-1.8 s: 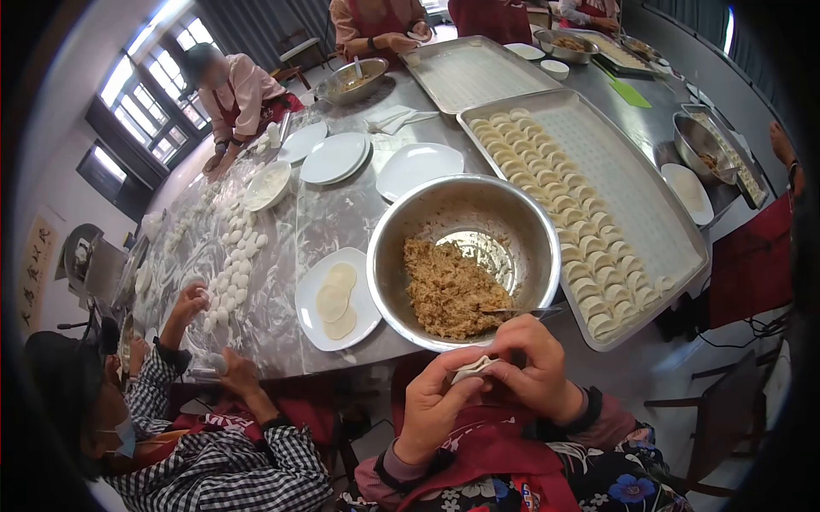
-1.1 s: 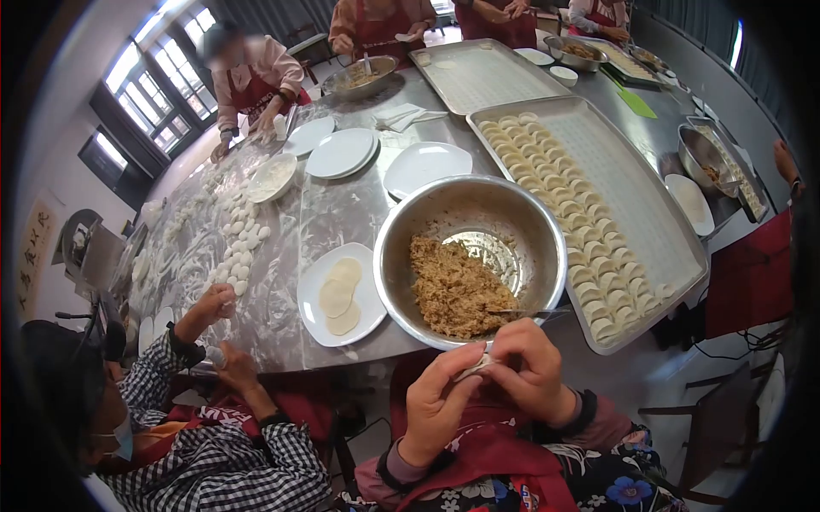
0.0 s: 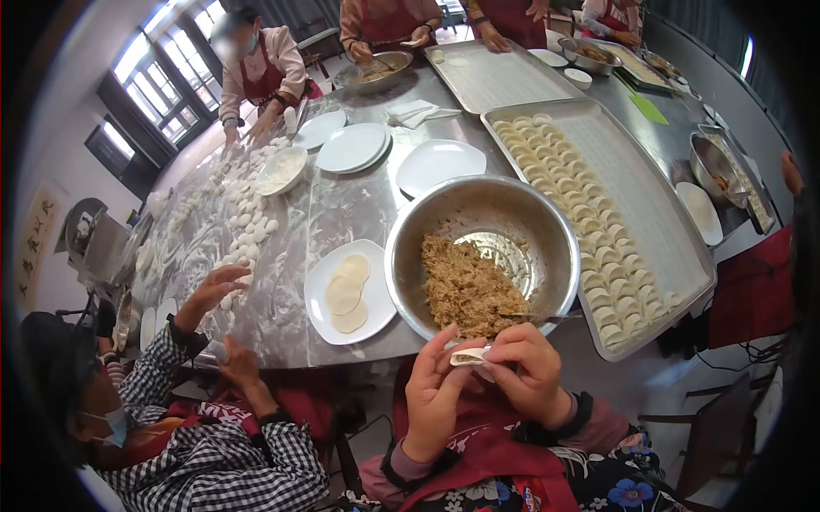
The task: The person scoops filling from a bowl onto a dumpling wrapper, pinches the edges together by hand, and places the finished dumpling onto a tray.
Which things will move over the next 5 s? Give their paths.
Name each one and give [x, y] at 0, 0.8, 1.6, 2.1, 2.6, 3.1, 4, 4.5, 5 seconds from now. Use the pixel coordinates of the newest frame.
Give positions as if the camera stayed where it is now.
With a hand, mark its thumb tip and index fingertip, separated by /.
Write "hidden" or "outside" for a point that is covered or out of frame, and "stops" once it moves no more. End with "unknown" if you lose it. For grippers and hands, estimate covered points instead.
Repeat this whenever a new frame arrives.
filled dumpling wrapper: [470, 358] [480, 359] [475, 359] [464, 360] [430, 342] [432, 342] [412, 359] [431, 356] [437, 361]
flat metal filling spatula: [536, 317] [536, 317] [536, 317] [536, 317] [533, 316] [533, 325] [552, 309] [522, 362] [528, 362]
left hand: [466, 366]/[459, 333] [478, 367]/[470, 333] [474, 371]/[471, 337] [460, 365]/[457, 333] [428, 348]/[423, 315] [430, 347]/[423, 317] [415, 365]/[401, 334] [433, 362]/[423, 331] [439, 365]/[430, 337]
right hand: [484, 364]/[490, 354] [491, 364]/[498, 349] [480, 369]/[479, 360] [577, 324]/[583, 305] [522, 321]/[520, 311] [575, 296]/[568, 286] [573, 303]/[568, 304] [555, 367]/[563, 350] [558, 366]/[561, 355]

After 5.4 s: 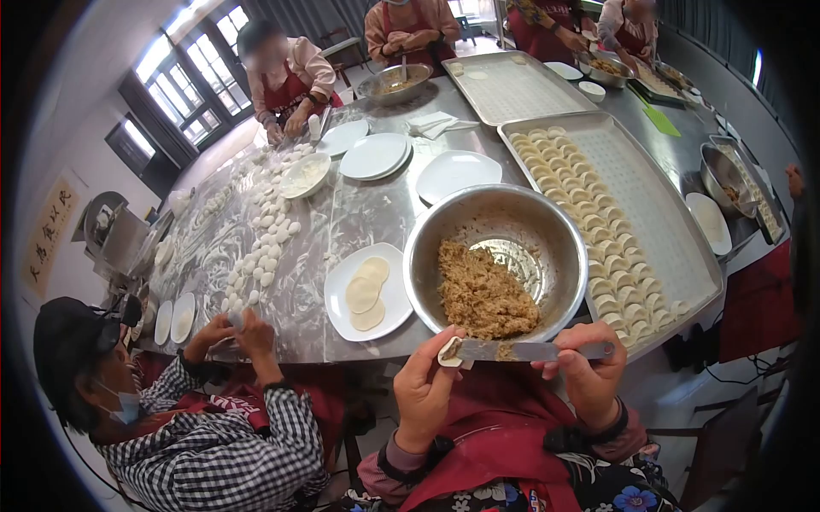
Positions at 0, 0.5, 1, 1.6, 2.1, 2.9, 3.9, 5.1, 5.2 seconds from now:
flat metal filling spatula: [532, 351] [527, 355] [529, 354] [526, 356] [545, 330] [533, 325] [520, 363] [526, 358] [534, 359]
right hand: [561, 353]/[565, 344] [549, 364]/[554, 355] [551, 363]/[554, 354] [549, 359]/[548, 351] [586, 336]/[582, 324] [548, 330]/[543, 325] [554, 374]/[552, 365] [569, 374]/[567, 368] [578, 373]/[576, 365]

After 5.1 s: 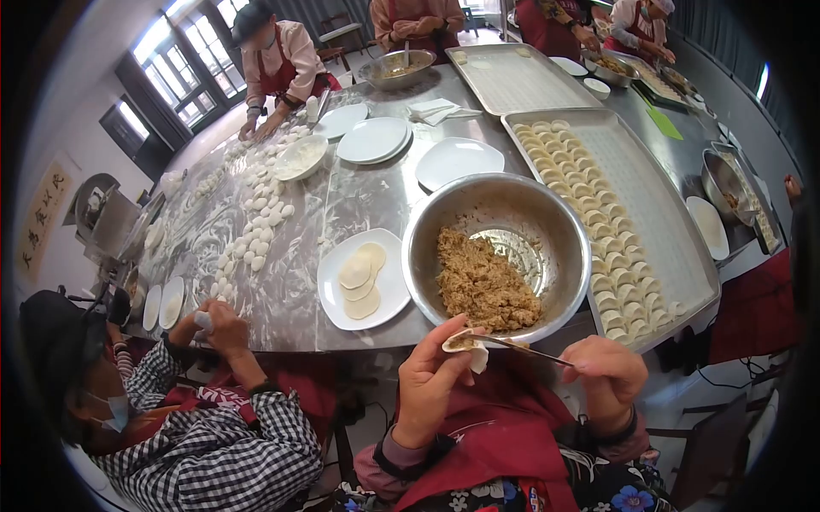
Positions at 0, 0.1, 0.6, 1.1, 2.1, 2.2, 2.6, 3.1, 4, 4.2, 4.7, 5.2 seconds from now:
flat metal filling spatula: [536, 355] [543, 355] [540, 355] [536, 359] [519, 385] [522, 384] [520, 380] stops
right hand: [579, 372]/[578, 366] [588, 370]/[586, 363] [580, 370]/[578, 360] [573, 374]/[572, 367] [537, 419]/[533, 411] [538, 421]/[534, 412] [536, 417]/[536, 406] [545, 411]/[539, 402] unknown

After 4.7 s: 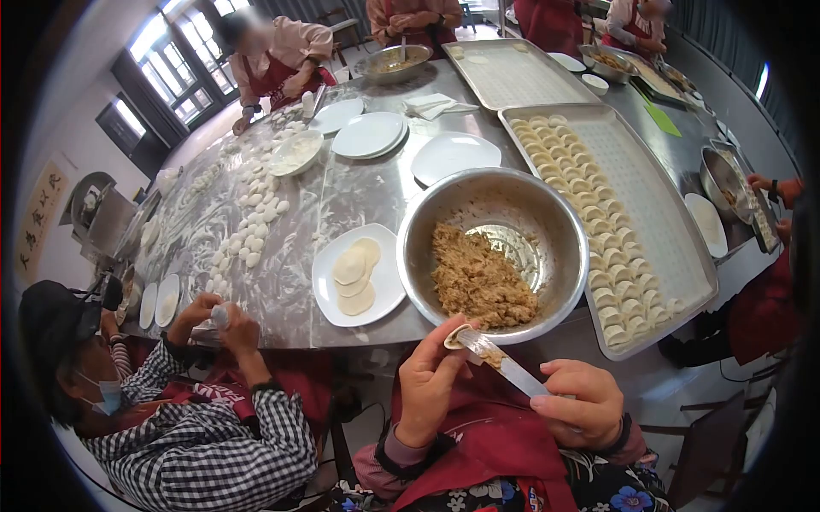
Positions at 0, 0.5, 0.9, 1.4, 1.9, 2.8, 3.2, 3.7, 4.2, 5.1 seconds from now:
filled dumpling wrapper: [463, 342] [463, 341] [467, 344] [475, 351] [468, 348] [496, 344] [501, 349] stops
flat metal filling spatula: [518, 375] [518, 373] [534, 365] [538, 363] [555, 352] [548, 295] stops
left hand: [460, 352]/[458, 317] [460, 352]/[458, 318] [463, 352]/[461, 318] [469, 355]/[473, 327] [463, 353]/[465, 324] [482, 353]/[487, 321] [496, 360]/[503, 332] [500, 358]/[500, 323] [500, 358]/[508, 330] [499, 359]/[504, 329]
right hand: [538, 414]/[530, 403] [538, 411]/[532, 401] [562, 392]/[562, 382] [568, 381]/[565, 370] [591, 369]/[588, 361] [517, 358]/[530, 330] [510, 357]/[521, 344] [517, 356]/[523, 342] [513, 353]/[520, 344] [504, 352]/[515, 343]

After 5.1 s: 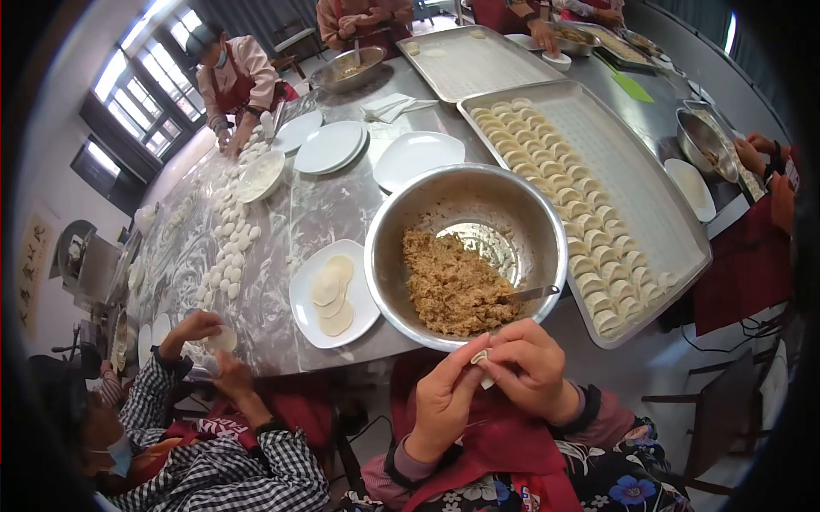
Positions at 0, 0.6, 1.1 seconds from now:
left hand: [479, 370]/[480, 338] [486, 375]/[479, 330] [472, 376]/[453, 325]
right hand: [481, 363]/[491, 354] [491, 354]/[492, 348] [477, 370]/[466, 333]

